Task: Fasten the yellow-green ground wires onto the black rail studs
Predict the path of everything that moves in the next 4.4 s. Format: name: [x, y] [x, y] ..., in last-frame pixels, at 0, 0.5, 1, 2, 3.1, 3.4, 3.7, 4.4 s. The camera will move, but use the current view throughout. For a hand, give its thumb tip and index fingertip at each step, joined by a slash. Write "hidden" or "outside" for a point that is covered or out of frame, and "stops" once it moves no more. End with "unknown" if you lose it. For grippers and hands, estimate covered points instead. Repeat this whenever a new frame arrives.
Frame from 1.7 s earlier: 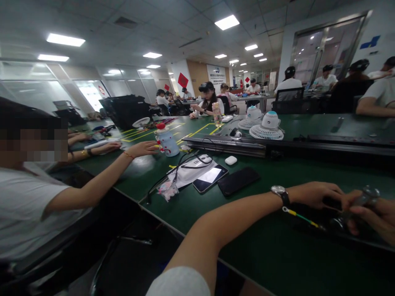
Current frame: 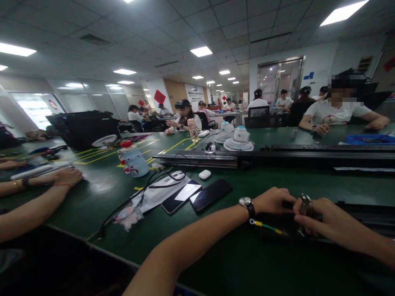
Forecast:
silver metal socket wrench: [304, 212] [306, 213] [311, 217] [307, 221] [302, 216] [306, 215] [307, 218] [308, 213]
left hand: [294, 214]/[294, 213] [301, 217]/[301, 218] [304, 216]/[309, 217] [301, 214]/[309, 215] [303, 216]/[309, 214] [301, 215]/[306, 215] [300, 215]/[310, 214] [303, 213]/[304, 215]
right hand: [295, 218]/[297, 222] [293, 226]/[299, 226] [295, 234]/[302, 228] [291, 231]/[301, 233] [293, 218]/[295, 226] [292, 221]/[297, 224] [290, 231]/[299, 229] [298, 214]/[298, 221]

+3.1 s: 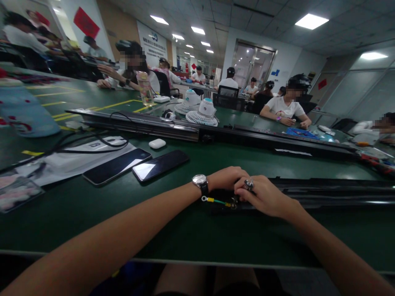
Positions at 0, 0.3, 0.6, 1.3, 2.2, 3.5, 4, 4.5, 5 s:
silver metal socket wrench: [245, 187] [248, 187] [249, 189] [250, 185] [247, 189] [248, 186] [250, 182] [252, 179] [249, 186]
right hand: [238, 190]/[238, 196] [237, 192]/[240, 195] [234, 200]/[241, 198] [243, 186]/[242, 192] [240, 189]/[241, 194] [241, 187]/[242, 193] [239, 185]/[243, 195] [237, 185]/[243, 194] [233, 200]/[241, 197]

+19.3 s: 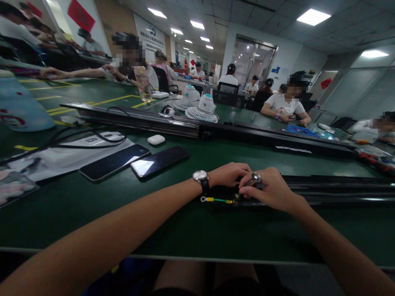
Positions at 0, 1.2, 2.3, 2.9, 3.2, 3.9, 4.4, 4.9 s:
right hand: [239, 190]/[241, 192] [240, 186]/[242, 192] [234, 202]/[240, 192] [238, 188]/[241, 189] stops

